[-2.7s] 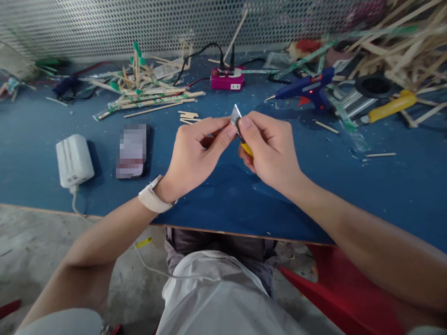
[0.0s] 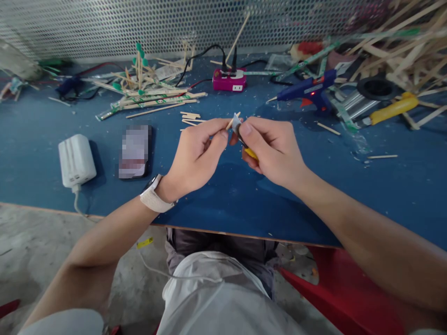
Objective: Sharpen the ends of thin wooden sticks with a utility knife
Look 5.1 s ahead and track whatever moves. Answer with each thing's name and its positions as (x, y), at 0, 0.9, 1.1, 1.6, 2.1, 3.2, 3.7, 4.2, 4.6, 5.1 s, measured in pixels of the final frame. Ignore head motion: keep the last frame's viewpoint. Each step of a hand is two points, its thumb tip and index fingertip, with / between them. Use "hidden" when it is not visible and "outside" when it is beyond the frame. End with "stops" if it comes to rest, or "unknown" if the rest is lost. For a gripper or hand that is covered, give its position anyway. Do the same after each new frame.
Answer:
thin wooden stick: (225, 129) (222, 135) (221, 135) (225, 134) (222, 134) hidden hidden (223, 136) (223, 137) (221, 138)
left hand: (232, 125)/(243, 139) (252, 138)/(244, 142) (253, 140)/(241, 143) (245, 133)/(236, 146) (252, 137)/(227, 152) (238, 129)/(240, 143) (234, 130)/(232, 146) (246, 133)/(240, 143) (250, 136)/(240, 142) (248, 134)/(233, 146)
right hand: (238, 125)/(237, 150) (242, 123)/(251, 150) (242, 121)/(255, 150) (243, 120)/(251, 153) (243, 119)/(254, 149) (243, 119)/(245, 151) (243, 118)/(246, 150) (241, 117)/(246, 148) (241, 115)/(248, 149) (242, 115)/(252, 149)

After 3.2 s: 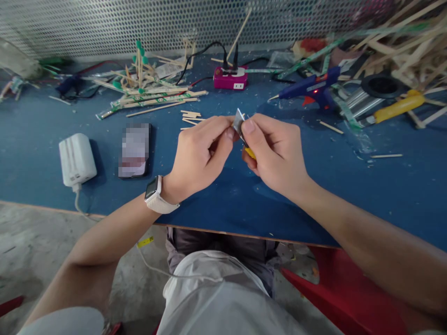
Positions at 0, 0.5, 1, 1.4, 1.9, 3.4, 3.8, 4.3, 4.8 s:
left hand: (238, 128)/(241, 142) (235, 129)/(232, 146) (246, 132)/(241, 142) (251, 135)/(241, 141) (249, 132)/(234, 145) (247, 131)/(224, 155) (255, 136)/(235, 148) (258, 134)/(239, 146) (251, 135)/(239, 142)

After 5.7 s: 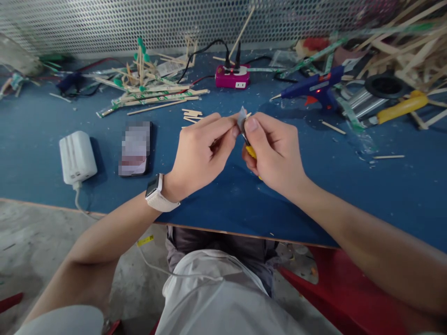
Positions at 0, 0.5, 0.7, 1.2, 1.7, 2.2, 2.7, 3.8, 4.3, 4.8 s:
yellow and black utility knife: (249, 148) (250, 148) (251, 147) (251, 148) (252, 147) (251, 147) (249, 148) (254, 120) (264, 125) (291, 108)
thin wooden stick: (218, 140) (222, 137) (223, 137) (221, 137) (222, 138) (222, 135) (222, 136) (204, 132) (192, 130) (219, 49)
left hand: (243, 127)/(237, 145) (248, 131)/(248, 129) (254, 132)/(243, 140) (256, 129)/(243, 140) (256, 132)/(244, 140) (254, 129)/(250, 130) (257, 131)/(247, 129) (229, 113)/(239, 106) (222, 131)/(228, 127) (229, 117)/(232, 118)
right hand: (247, 117)/(246, 148) (248, 114)/(249, 147) (248, 112)/(251, 147) (251, 115)/(252, 148) (248, 115)/(253, 147) (256, 114)/(249, 147) (251, 115)/(249, 148) (258, 121)/(253, 106) (239, 128)/(243, 123) (261, 98)/(262, 109)

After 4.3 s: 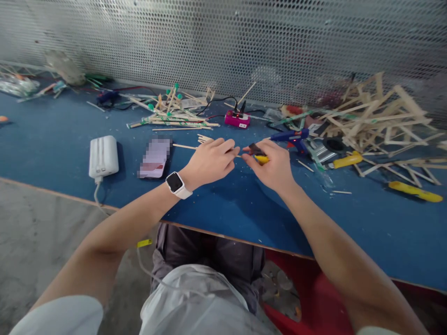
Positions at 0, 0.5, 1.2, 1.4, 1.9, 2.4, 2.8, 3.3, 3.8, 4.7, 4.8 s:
yellow and black utility knife: (261, 156) (278, 148) (251, 151) (244, 161) (244, 177) (245, 176) (244, 176) (244, 182) stops
thin wooden stick: (208, 151) (238, 106) (224, 141) (224, 142) (225, 148) (225, 147) (226, 152) stops
left hand: (230, 155)/(234, 153) (240, 148)/(240, 148) (233, 139)/(227, 152) (233, 141)/(231, 149) (230, 148)/(230, 147) (233, 149)/(226, 149) (232, 149)/(232, 149) (230, 149)/(231, 146) stops
right hand: (243, 155)/(246, 152) (260, 139)/(259, 146) (251, 156)/(243, 148) (241, 165)/(234, 158) (236, 179)/(228, 172) (236, 182)/(227, 180) (233, 181)/(232, 180) (232, 181)/(231, 180) (233, 182)/(230, 180) (232, 181)/(227, 178) (232, 181)/(227, 177)

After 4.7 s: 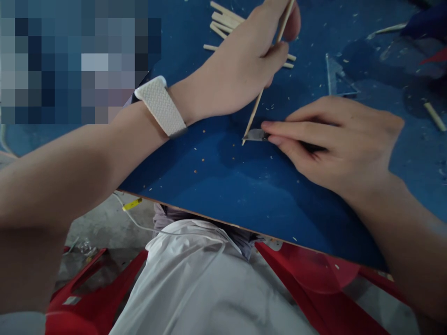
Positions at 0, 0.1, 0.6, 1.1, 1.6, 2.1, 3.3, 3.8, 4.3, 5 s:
yellow and black utility knife: (300, 143) (299, 142) (296, 142) (298, 143) (301, 139) (302, 160) hidden hidden hidden hidden
thin wooden stick: (270, 61) (270, 62) (274, 51) (275, 48) (273, 49) (297, 54) (325, 25) (365, 86) hidden hidden
left hand: (290, 38)/(294, 39) (289, 40)/(294, 40) (285, 39)/(291, 44) (289, 39)/(294, 48) (294, 29)/(295, 44) (339, 39)/(331, 45) (330, 37)/(375, 21) unknown
right hand: (272, 136)/(262, 128) (272, 135)/(264, 128) (268, 136)/(264, 137) (267, 135)/(261, 136) (269, 134)/(260, 127) (292, 134)/(263, 135) unknown

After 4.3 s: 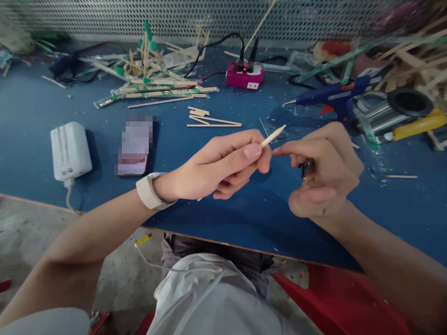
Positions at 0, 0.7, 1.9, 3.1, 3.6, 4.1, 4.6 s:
yellow and black utility knife: (307, 168) (293, 175) (286, 168) (273, 166) (273, 166) (272, 167) (271, 162)
thin wooden stick: (244, 160) (263, 171) (254, 160) (258, 157) stops
left hand: (265, 149)/(263, 169) (271, 182)/(283, 179) (267, 172)/(274, 161) (268, 172)/(267, 160) (270, 174)/(274, 156) (271, 173)/(273, 155) (272, 175)/(283, 154)
right hand: (313, 191)/(270, 154) (268, 178)/(262, 167) (258, 169)/(264, 171) (271, 160)/(277, 185) (268, 160)/(273, 184) (270, 158)/(271, 182) (270, 160)/(267, 181)

